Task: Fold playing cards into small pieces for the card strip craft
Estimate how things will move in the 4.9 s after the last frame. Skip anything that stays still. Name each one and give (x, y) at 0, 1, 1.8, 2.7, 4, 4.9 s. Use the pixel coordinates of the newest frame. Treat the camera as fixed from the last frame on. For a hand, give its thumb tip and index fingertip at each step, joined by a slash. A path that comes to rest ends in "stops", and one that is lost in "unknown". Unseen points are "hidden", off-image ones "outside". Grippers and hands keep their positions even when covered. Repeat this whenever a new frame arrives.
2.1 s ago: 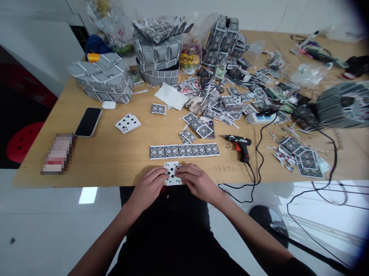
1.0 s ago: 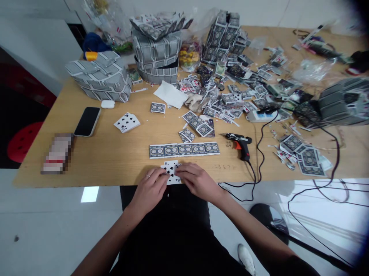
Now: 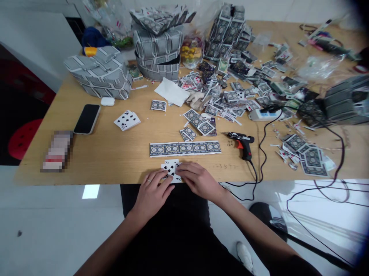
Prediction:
right hand: (183, 176)/(173, 176) (183, 175)/(174, 177) (183, 176)/(175, 177) (184, 181)/(176, 179) (180, 182)/(175, 180) (179, 182)/(175, 178)

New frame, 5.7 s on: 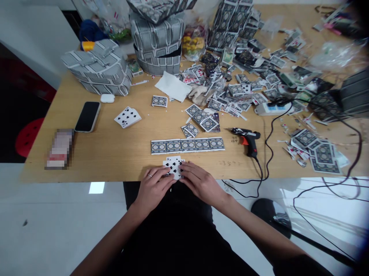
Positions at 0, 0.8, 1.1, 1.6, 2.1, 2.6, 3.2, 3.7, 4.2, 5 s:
overlapping pair of playing cards: (174, 167) (174, 167) (174, 165) (174, 165) (174, 165) (179, 164) stops
left hand: (173, 179)/(175, 177) (174, 178)/(174, 177) (172, 176)/(173, 177) (172, 175)/(176, 173) (170, 174)/(175, 173) (166, 176)/(174, 170) (177, 190)/(182, 173) (178, 191)/(181, 173) (172, 189)/(179, 174) (172, 188)/(176, 175)
right hand: (182, 180)/(176, 174) (183, 178)/(177, 175) (183, 175)/(177, 174) (181, 172)/(177, 172) (183, 167)/(173, 163) (189, 170)/(186, 170) (186, 177)/(175, 171) (184, 176)/(176, 173) (183, 175)/(177, 174) (181, 172)/(176, 173)

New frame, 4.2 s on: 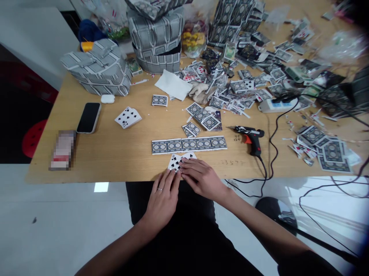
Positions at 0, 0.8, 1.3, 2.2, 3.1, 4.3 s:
left hand: (174, 189)/(180, 174) (173, 188)/(177, 175) (168, 185)/(172, 171) (177, 191)/(181, 174) (168, 183)/(168, 165) (171, 177)/(174, 165)

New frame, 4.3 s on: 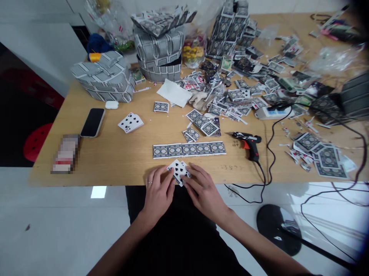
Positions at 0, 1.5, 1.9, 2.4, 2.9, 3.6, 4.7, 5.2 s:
left hand: (172, 181)/(175, 169) (174, 167)/(175, 167) (172, 178)/(177, 173) (167, 178)/(175, 173) (167, 177)/(175, 173) (172, 186)/(179, 181) (175, 186)/(179, 184) (175, 186)/(179, 184)

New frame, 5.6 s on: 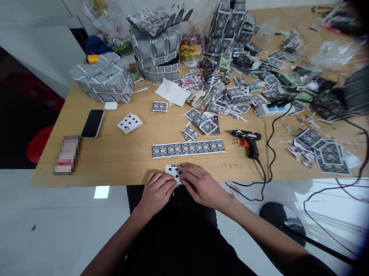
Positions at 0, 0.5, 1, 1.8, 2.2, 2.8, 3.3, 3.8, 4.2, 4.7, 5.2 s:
left hand: (175, 183)/(178, 184) (176, 181)/(176, 183) (176, 178)/(174, 180) (175, 175)/(172, 177) (174, 172)/(173, 174) (175, 190)/(183, 180) (173, 190)/(180, 182) (170, 188)/(175, 184) (176, 188)/(177, 183) stops
right hand: (184, 182)/(177, 180) (182, 182)/(177, 181) (182, 179)/(176, 177) (181, 175)/(176, 169) (181, 173)/(174, 169) (182, 173)/(176, 169) (187, 185)/(177, 177) (184, 190)/(177, 178) (184, 189)/(177, 179) (183, 189)/(177, 179) (185, 183)/(178, 181)

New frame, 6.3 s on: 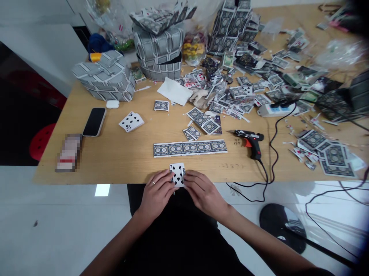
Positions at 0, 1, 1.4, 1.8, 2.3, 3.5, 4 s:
overlapping pair of playing cards: (178, 175) (178, 173) (177, 172) (177, 172) (178, 171) (181, 192) (180, 195)
left hand: (175, 186)/(175, 187) (175, 182)/(178, 180) (174, 180)/(177, 182) (174, 178)/(176, 181) (175, 181)/(178, 180) (178, 183)/(179, 185) (179, 183)/(178, 189)
right hand: (187, 187)/(180, 184) (184, 184)/(180, 182) (184, 180)/(179, 176) (186, 179)/(178, 179) (186, 187)/(178, 181) (184, 182)/(183, 183) (179, 185)/(183, 188)

